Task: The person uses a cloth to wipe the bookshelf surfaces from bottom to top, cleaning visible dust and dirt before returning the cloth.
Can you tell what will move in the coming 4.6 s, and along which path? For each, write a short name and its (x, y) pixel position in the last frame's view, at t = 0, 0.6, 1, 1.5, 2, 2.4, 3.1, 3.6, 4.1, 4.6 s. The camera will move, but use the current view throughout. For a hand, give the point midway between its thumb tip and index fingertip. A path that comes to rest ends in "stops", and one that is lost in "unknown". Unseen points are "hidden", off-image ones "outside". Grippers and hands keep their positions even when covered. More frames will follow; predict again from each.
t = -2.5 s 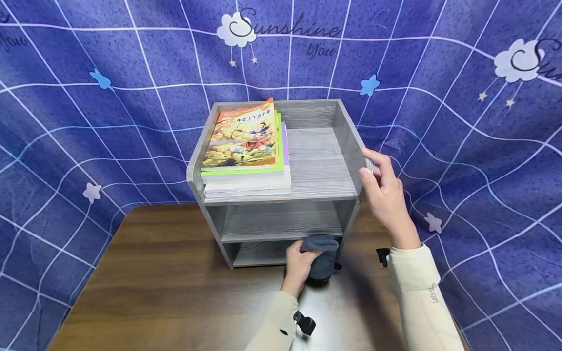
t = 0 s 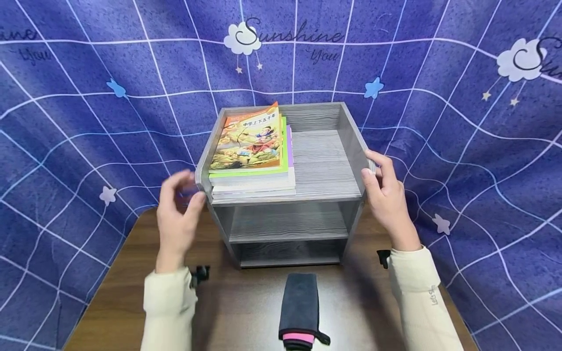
dark gray cloth with pink lining: (299, 309) (299, 309) (299, 309) (302, 302) (327, 298) (339, 288) (383, 108) (345, 108) (348, 123) (355, 149)
left hand: (197, 179) (215, 171) (219, 178) (216, 181) stops
right hand: (360, 161) (360, 170) (325, 250) (284, 293) (298, 291) (337, 281) (382, 107) (343, 104) (353, 125) (369, 157)

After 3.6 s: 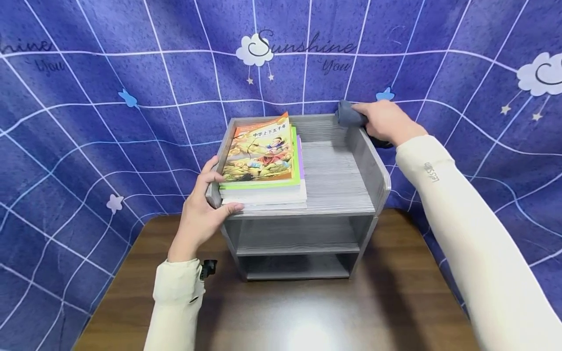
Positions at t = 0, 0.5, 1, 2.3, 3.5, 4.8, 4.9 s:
dark gray cloth with pink lining: (358, 119) (363, 135) (373, 163) (366, 236) (360, 289) (379, 196) (379, 204)
left hand: (227, 193) (226, 193) (225, 192) (222, 204) (220, 216) stops
right hand: (355, 114) (366, 136) (384, 169) (371, 247) (364, 286) (380, 209) (377, 217)

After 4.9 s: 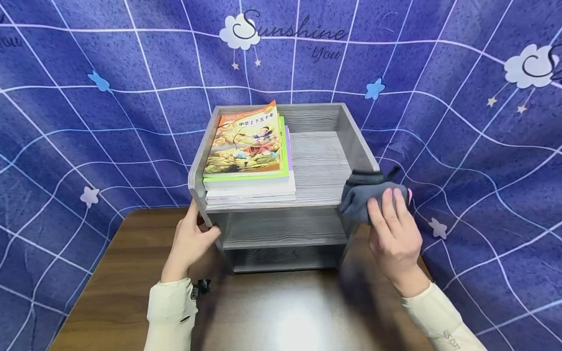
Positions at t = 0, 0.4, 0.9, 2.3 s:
dark gray cloth with pink lining: (371, 198) (363, 223) (352, 251) hidden
right hand: (367, 210) (359, 232) (345, 257) unknown

